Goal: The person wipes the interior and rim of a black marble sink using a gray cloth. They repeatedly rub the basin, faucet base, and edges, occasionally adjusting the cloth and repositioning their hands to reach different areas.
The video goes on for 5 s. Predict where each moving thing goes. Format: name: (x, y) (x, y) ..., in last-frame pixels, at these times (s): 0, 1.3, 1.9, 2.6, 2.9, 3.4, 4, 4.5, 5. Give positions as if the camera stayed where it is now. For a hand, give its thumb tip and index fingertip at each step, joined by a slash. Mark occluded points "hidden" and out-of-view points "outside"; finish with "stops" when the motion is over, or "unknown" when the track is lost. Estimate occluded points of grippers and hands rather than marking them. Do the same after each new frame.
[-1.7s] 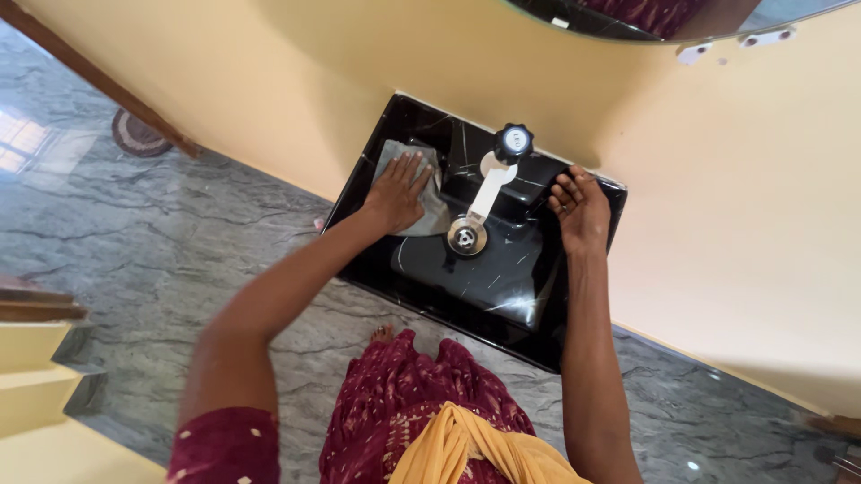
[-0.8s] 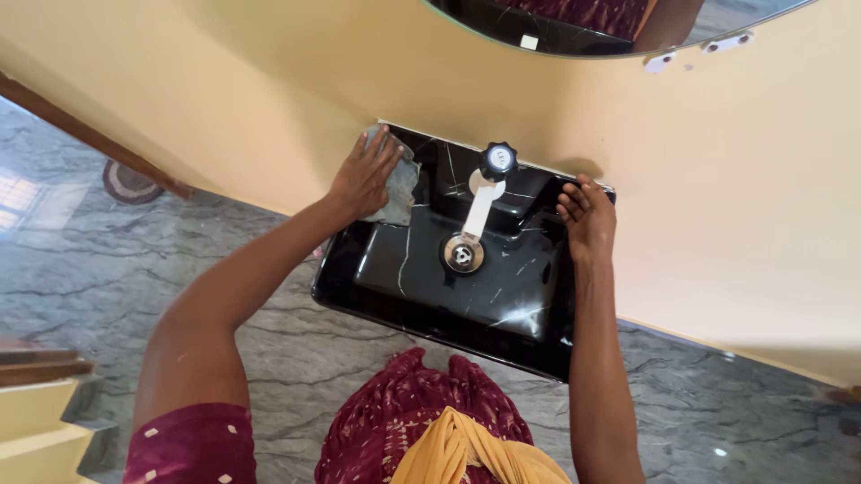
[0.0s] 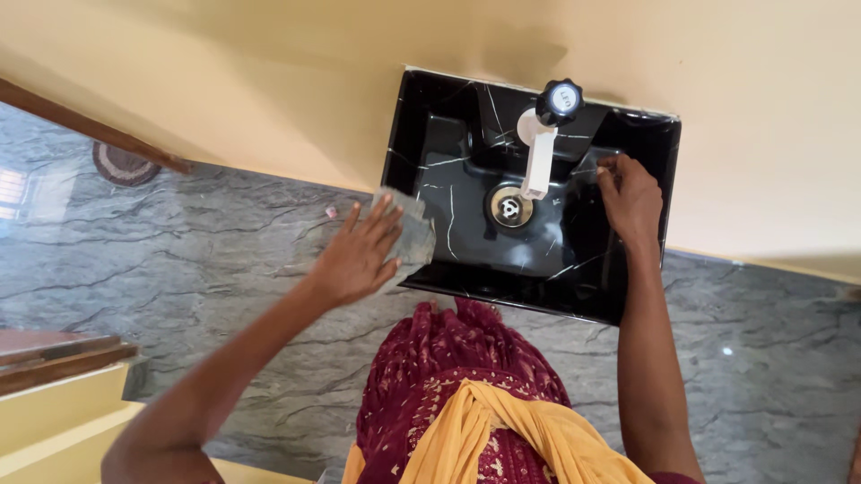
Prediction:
gray cloth: (401, 237) (469, 290) (463, 284) (491, 289) (449, 275) (585, 301) (498, 285) (474, 219) (585, 235)
left hand: (401, 262)/(398, 226) (486, 312)/(455, 273) (408, 213)/(380, 181) (405, 209)/(385, 182) (402, 210)/(386, 180) (414, 213)/(389, 180) stops
right hand: (601, 170)/(603, 165) (546, 253)/(539, 249) (424, 306)/(434, 272) (459, 321)/(460, 276) (410, 290)/(403, 268) (534, 324)/(542, 281) (460, 295)/(454, 258) (435, 240)/(431, 193) (538, 239)/(546, 215)

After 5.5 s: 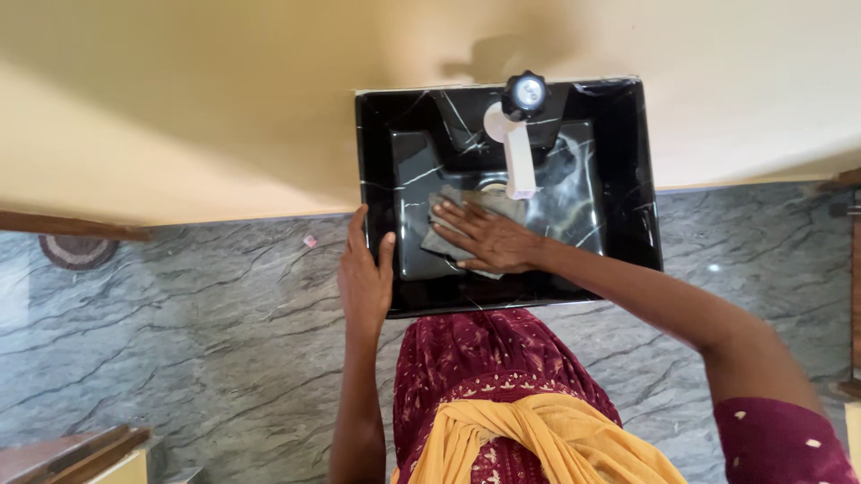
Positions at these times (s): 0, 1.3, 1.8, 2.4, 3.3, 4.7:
gray cloth: (472, 230) (425, 172) (498, 203) (568, 180) (575, 147) (626, 227)
left hand: (392, 230)/(361, 206) (391, 233)/(366, 208) (397, 233)/(365, 203) (415, 230)/(383, 201) (401, 177)/(385, 153) (402, 173)/(384, 154)
right hand: (457, 267)/(435, 224) (398, 183)/(401, 140) (483, 227)/(467, 186) (546, 197)/(556, 156) (576, 156)/(568, 120) (608, 262)/(593, 236)

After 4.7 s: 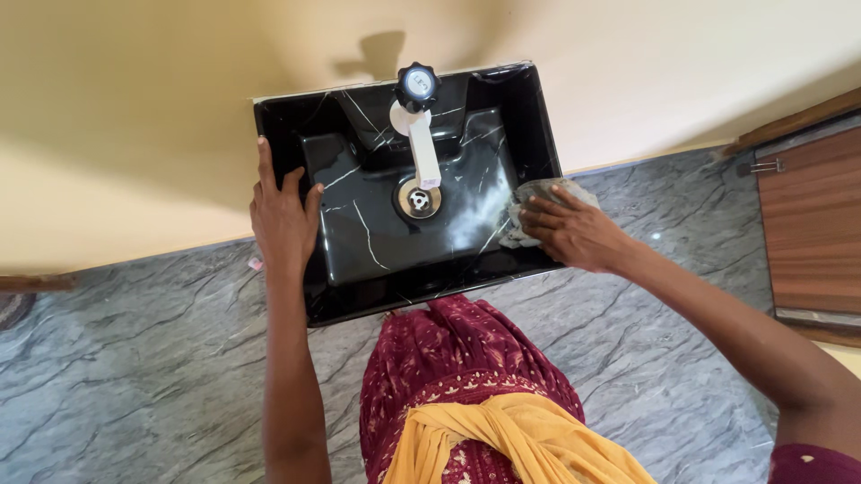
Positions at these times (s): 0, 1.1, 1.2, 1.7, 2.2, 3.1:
gray cloth: (549, 212) (463, 115) (463, 113) (479, 109) (469, 113) (467, 124)
left hand: (320, 189)/(299, 173) (312, 198)/(293, 181) (310, 199)/(291, 180) (336, 186)/(302, 156) (380, 163)/(335, 122) (385, 165)/(339, 125)
right hand: (537, 248)/(521, 226) (426, 139)/(426, 119) (426, 135)/(425, 109) (446, 121)/(441, 92) (441, 139)/(433, 108) (437, 147)/(437, 115)

